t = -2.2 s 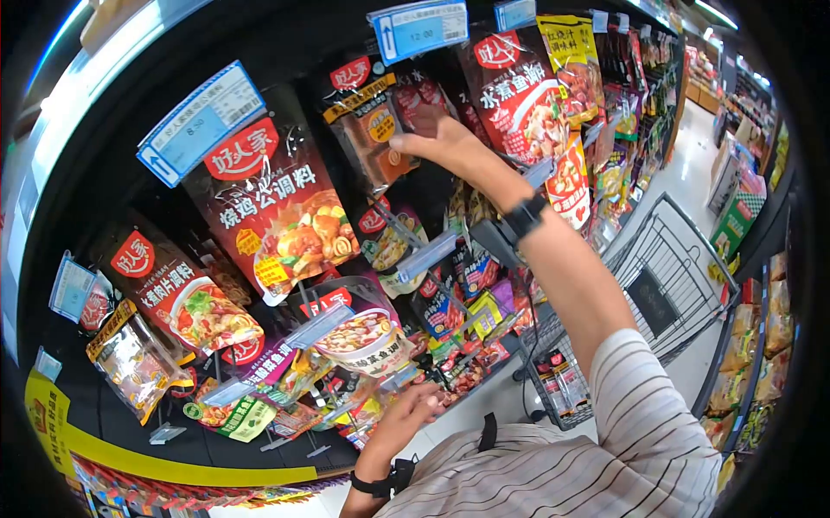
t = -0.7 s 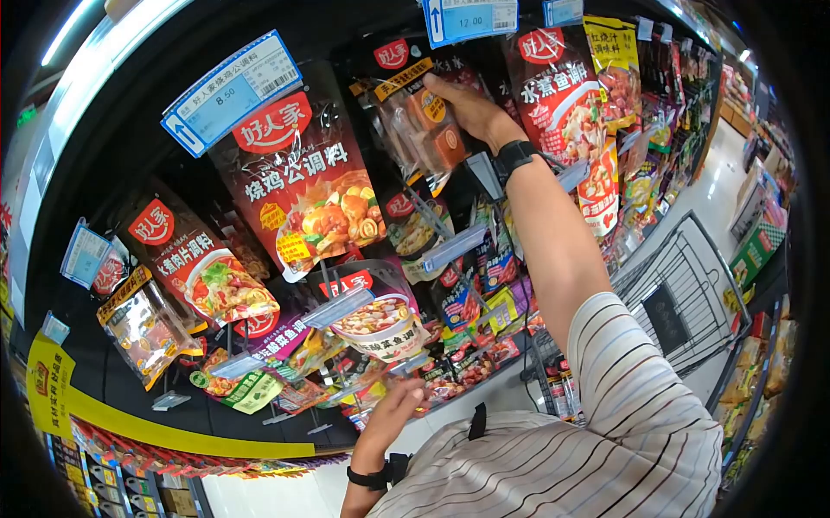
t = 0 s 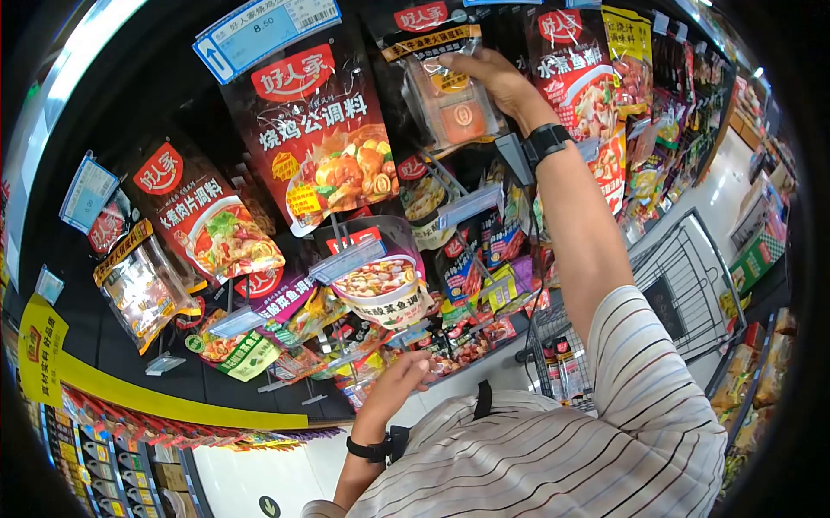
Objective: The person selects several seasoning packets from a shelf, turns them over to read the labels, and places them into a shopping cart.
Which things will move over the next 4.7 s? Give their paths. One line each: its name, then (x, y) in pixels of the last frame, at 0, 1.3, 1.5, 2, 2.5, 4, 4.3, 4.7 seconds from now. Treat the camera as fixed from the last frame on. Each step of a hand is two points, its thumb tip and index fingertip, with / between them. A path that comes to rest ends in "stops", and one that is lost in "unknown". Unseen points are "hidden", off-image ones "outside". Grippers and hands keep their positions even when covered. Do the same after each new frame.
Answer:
clear and black hot pot base packet: (444, 80) (556, 152) (579, 192) (610, 311) (579, 349) (585, 358) stops
left hand: (424, 363)/(431, 356) (468, 367)/(471, 362) (475, 367)/(477, 361) (494, 364)/(494, 365) (504, 369)/(498, 374) (580, 340)/(573, 330) (641, 370)/(632, 348) (587, 396)/(579, 373)
right hand: (446, 61)/(439, 59) (581, 95)/(555, 93) (624, 162)/(582, 118) (628, 307)/(624, 298) (595, 336)/(604, 334) (574, 328)/(567, 324) (481, 395)/(455, 384) (425, 412)/(402, 404)

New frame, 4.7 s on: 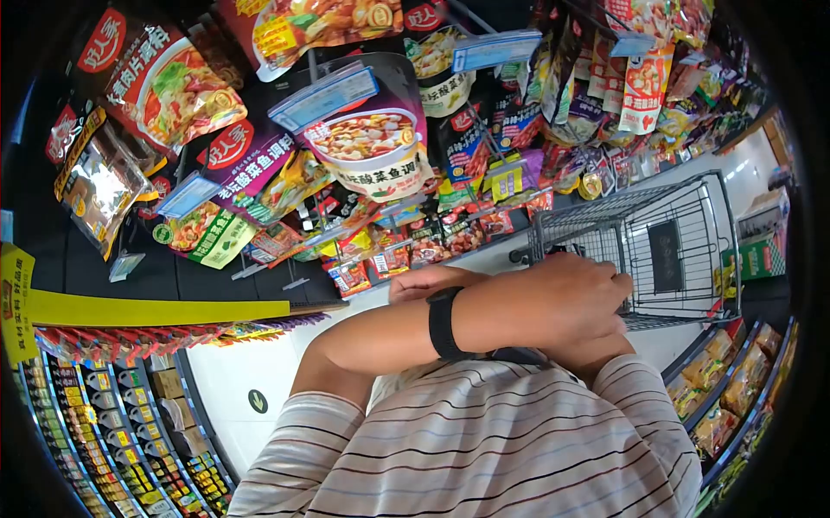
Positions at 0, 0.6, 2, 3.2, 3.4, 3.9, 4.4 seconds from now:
left hand: (612, 330)/(607, 298) (573, 309)/(579, 269) (251, 162)/(248, 118) outside outside outside (342, 172)/(304, 154)
right hand: (415, 312)/(387, 298) (371, 290)/(353, 281) outside outside outside outside (442, 150)/(444, 99)

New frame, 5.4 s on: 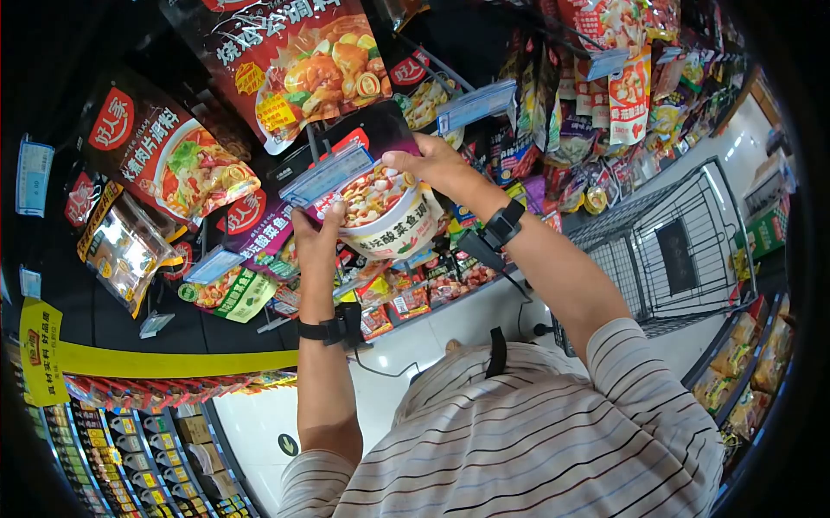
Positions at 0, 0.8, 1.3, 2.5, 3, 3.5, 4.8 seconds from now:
purple and white pickled fish seasoning packet: (366, 192) (386, 221) (392, 235) (551, 289) (622, 285) (641, 275) (625, 301)
left hand: (336, 202)/(315, 194) (320, 228)/(327, 215) (309, 238)/(321, 224) (523, 274)/(520, 270) (614, 253)/(616, 235) (538, 280)/(532, 272) (529, 300)/(524, 294)
right hand: (386, 159)/(386, 149) (408, 183)/(405, 184) (413, 188)/(407, 187) (600, 284)/(591, 276) (651, 280)/(650, 268) (654, 274)/(653, 275) (640, 298)/(641, 300)

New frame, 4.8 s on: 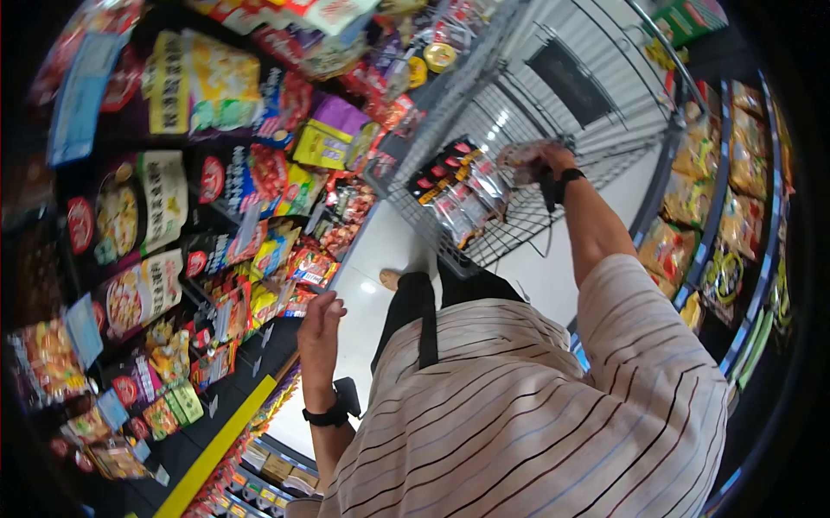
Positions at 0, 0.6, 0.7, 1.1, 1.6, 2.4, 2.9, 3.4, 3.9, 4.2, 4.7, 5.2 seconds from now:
purple and white pickled fish seasoning packet: (134, 293) (134, 293) (134, 293) (134, 293) (136, 298) (128, 300) (133, 300) (145, 312) (167, 350) (176, 370) (179, 393) (181, 405)
left hand: (336, 306)/(333, 297) (220, 345)/(219, 332) (179, 355)/(177, 342) (124, 336)/(126, 327) (119, 320)/(118, 311) (110, 322)/(109, 312) (110, 327)/(111, 300) (114, 334)/(124, 306) (138, 385)/(142, 342) (146, 398)/(146, 351) (148, 413)/(150, 367) (150, 425)/(152, 382)
right hand: (542, 151)/(545, 151) (542, 130)/(556, 140) (543, 121)/(559, 126) (332, 167)/(334, 156) (138, 302)/(127, 269) (129, 309)/(113, 258) (125, 307)/(121, 285) (121, 316)/(129, 302) (141, 354)/(136, 336) (148, 376)/(145, 362) (149, 389)/(145, 379) (150, 407)/(159, 394)

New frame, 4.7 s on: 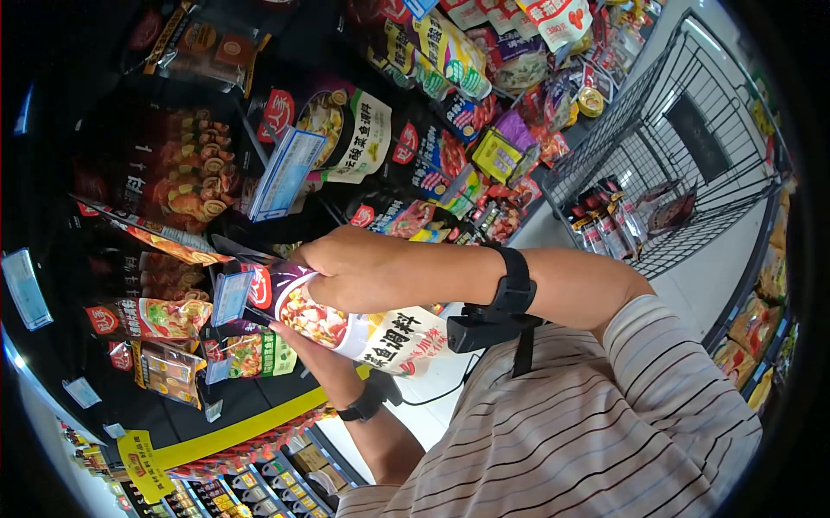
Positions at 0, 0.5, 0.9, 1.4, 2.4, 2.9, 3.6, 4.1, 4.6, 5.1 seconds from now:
purple and white pickled fish seasoning packet: (331, 315) (332, 326) (363, 336) (436, 318) (663, 178) (652, 140) (647, 171) (646, 164) stops
left hand: (271, 327)/(294, 284) (269, 339)/(293, 297) (305, 352)/(315, 323) (394, 327)/(397, 311) (578, 219)/(572, 193) (509, 291)/(504, 281) (502, 298)/(499, 293) (413, 278)/(419, 273) (239, 208)/(245, 203) (252, 198)/(252, 191)
right hand: (320, 284)/(311, 277) (318, 300)/(330, 294) (364, 318)/(357, 313) (508, 306)/(486, 281) (702, 165)/(701, 165) (670, 134)/(672, 139) (654, 165)/(659, 166) (657, 155)/(663, 160) (663, 153)/(666, 154) (663, 221)/(663, 214)

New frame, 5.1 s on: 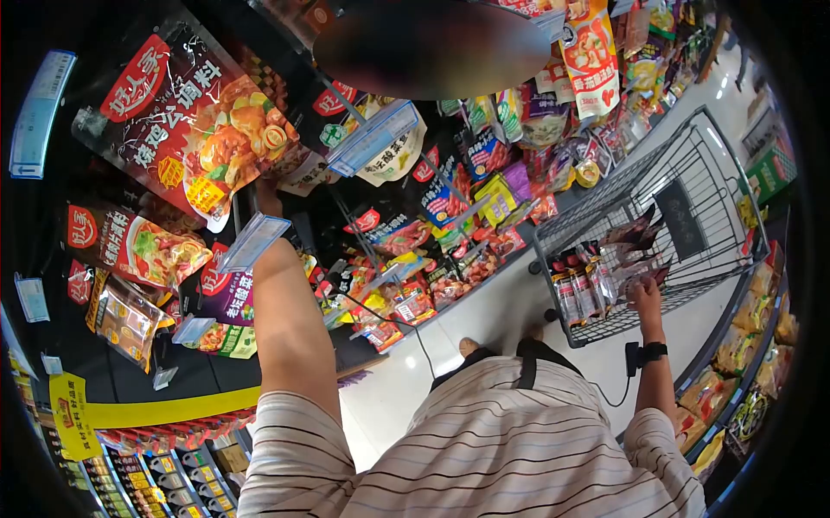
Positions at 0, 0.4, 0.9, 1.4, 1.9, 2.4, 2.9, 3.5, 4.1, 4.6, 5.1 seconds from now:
purple seasoning packet with yellow food picture: (233, 287) (233, 287) (233, 287) (233, 287) (233, 287) (251, 273) (250, 278) (242, 276) (232, 274) (232, 277) (247, 289)
left hand: (270, 167)/(269, 162) (263, 172)/(267, 166) (308, 199)/(307, 198) (295, 288)/(300, 277) (227, 318)/(225, 310) (214, 300)/(216, 290) (207, 286)/(211, 277) (199, 276)/(208, 256) (200, 265)/(215, 244) (198, 264)/(219, 241) (198, 276)/(214, 257)
right hand: (637, 283)/(638, 277) (621, 286)/(620, 278) (592, 264)/(589, 257) (547, 265)/(540, 259) (409, 277)/(403, 261) (271, 277)/(274, 226) (263, 294)/(265, 260) (258, 296)/(264, 253) (254, 295)/(260, 261) (259, 295)/(274, 250) (257, 284)/(260, 266)

